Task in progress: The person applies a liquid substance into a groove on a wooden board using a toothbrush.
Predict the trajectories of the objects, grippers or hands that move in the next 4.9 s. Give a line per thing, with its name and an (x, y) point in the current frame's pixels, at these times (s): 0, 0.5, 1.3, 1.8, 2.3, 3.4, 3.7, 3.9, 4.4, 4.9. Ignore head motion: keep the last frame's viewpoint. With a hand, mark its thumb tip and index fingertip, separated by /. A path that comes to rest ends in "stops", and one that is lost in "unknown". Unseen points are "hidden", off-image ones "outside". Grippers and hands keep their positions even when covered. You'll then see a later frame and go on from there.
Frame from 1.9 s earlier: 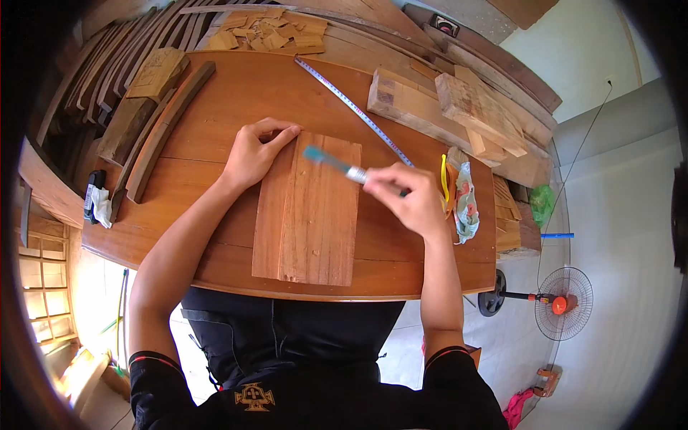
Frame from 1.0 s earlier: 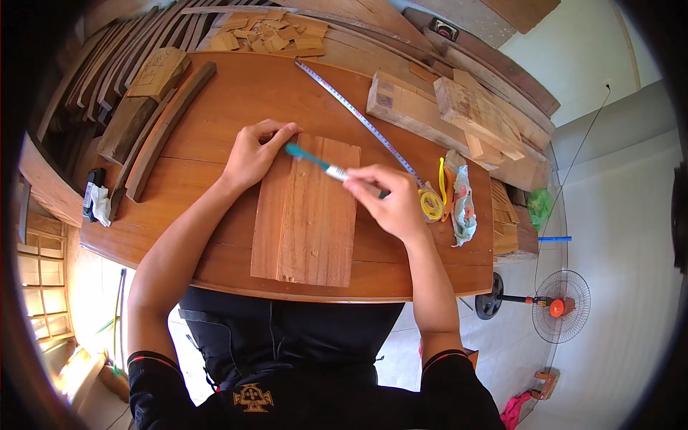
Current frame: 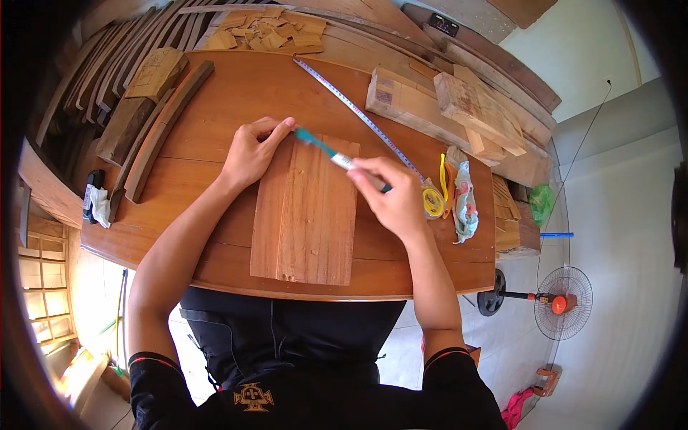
teal and white toothbrush: (341, 160) (326, 199) (331, 176) (329, 167) (332, 166) (348, 158) (335, 177) (343, 175) (331, 194) (359, 169)
right hand: (351, 176)/(355, 165) (343, 206)/(341, 193) (346, 189)/(348, 175) (340, 181)/(344, 168) (342, 180)/(346, 167) (358, 174)/(363, 161) (350, 185)/(353, 173) (356, 189)/(358, 176) (349, 203)/(347, 192) (371, 180)/(372, 172)

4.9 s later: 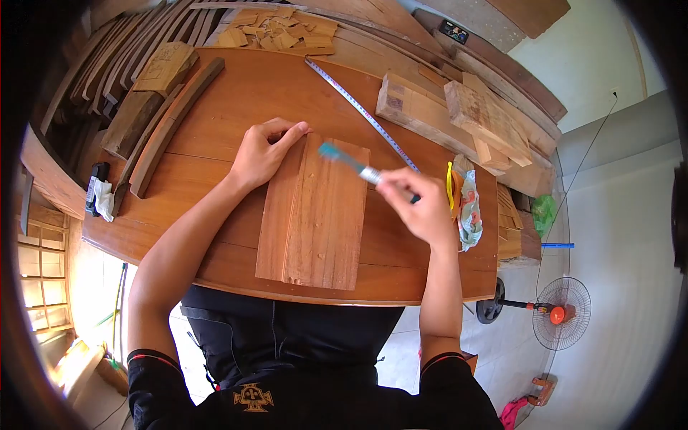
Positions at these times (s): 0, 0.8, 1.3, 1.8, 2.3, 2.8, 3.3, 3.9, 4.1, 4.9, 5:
teal and white toothbrush: (369, 174) (366, 169) (356, 166) (344, 167) (363, 163) (337, 197) (363, 170) (334, 201) (381, 163) (379, 164) (357, 181)
right hand: (380, 186)/(382, 178) (378, 183)/(380, 172) (363, 183)/(369, 172) (357, 178)/(362, 167) (371, 180)/(375, 172) (354, 206)/(354, 193) (373, 186)/(377, 174) (352, 208)/(353, 194) (388, 178)/(393, 170) (388, 181)/(391, 175) (369, 196)/(371, 186)

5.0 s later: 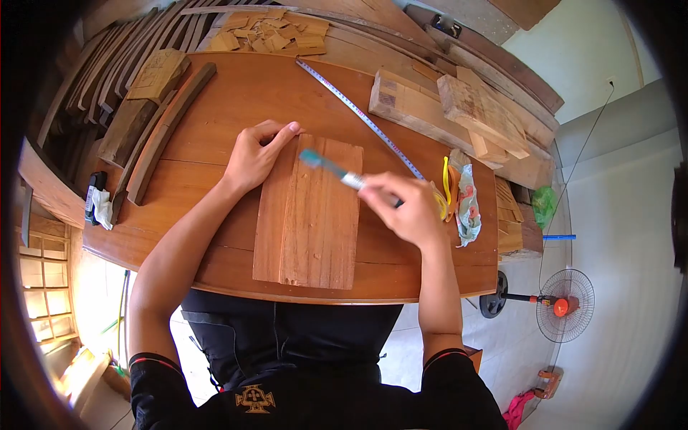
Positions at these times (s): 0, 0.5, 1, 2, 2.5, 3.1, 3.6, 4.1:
teal and white toothbrush: (350, 180) (325, 214) (378, 165) (329, 214) (355, 185) (367, 179) (336, 208) (332, 215)
right hand: (363, 194)/(364, 184) (342, 222)/(342, 212) (381, 185)/(382, 180) (350, 222)/(349, 210) (368, 197)/(371, 191) (379, 193)/(381, 186) (352, 218)/(352, 206) (350, 223)/(349, 212)

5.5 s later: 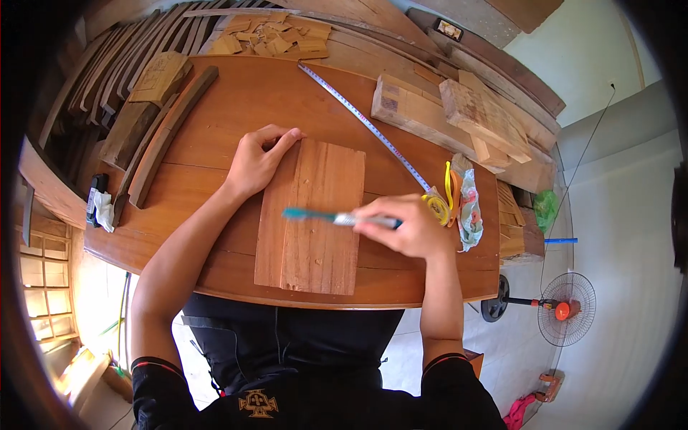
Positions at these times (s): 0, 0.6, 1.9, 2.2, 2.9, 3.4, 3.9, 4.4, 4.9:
teal and white toothbrush: (342, 219) (379, 178) (347, 202) (378, 172) (366, 195) (392, 175) (373, 184) (389, 178) (388, 167)
right hand: (360, 224)/(359, 217) (388, 192)/(391, 185) (363, 212)/(364, 201) (386, 185)/(392, 180) (379, 206)/(378, 199) (401, 187)/(403, 183) (387, 195)/(385, 183) (401, 188)/(400, 179) (400, 179)/(401, 169)

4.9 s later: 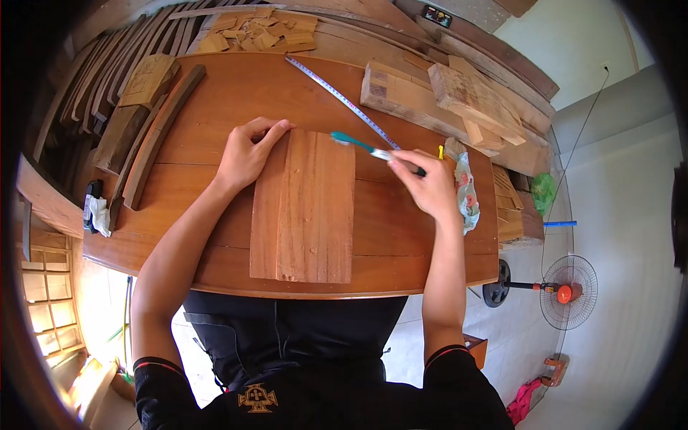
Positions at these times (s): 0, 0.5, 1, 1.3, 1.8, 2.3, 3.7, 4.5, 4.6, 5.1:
teal and white toothbrush: (378, 153) (365, 170) (384, 161) (363, 165) (383, 163) (388, 156) (372, 168) (372, 177) (388, 169) (383, 152)
right hand: (392, 164)/(392, 154) (380, 177)/(376, 164) (398, 168)/(395, 156) (381, 171)/(379, 157) (392, 169)/(389, 156) (398, 162)/(396, 149) (385, 171)/(381, 162) (386, 179)/(382, 169) (399, 172)/(396, 162) (395, 162)/(394, 152)

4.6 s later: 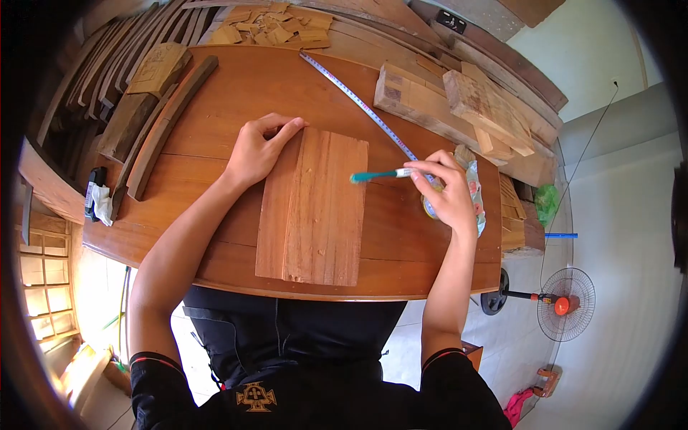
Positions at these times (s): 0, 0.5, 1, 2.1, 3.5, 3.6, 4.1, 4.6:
teal and white toothbrush: (400, 173) (396, 156) (384, 159) (395, 184) (407, 172) (393, 175) (382, 173) (380, 185)
right hand: (410, 177)/(408, 167) (407, 167)/(406, 157) (399, 167)/(397, 156) (405, 187)/(401, 176) (415, 178)/(415, 170) (405, 179)/(405, 171) (394, 177)/(396, 170) (394, 187)/(394, 179)

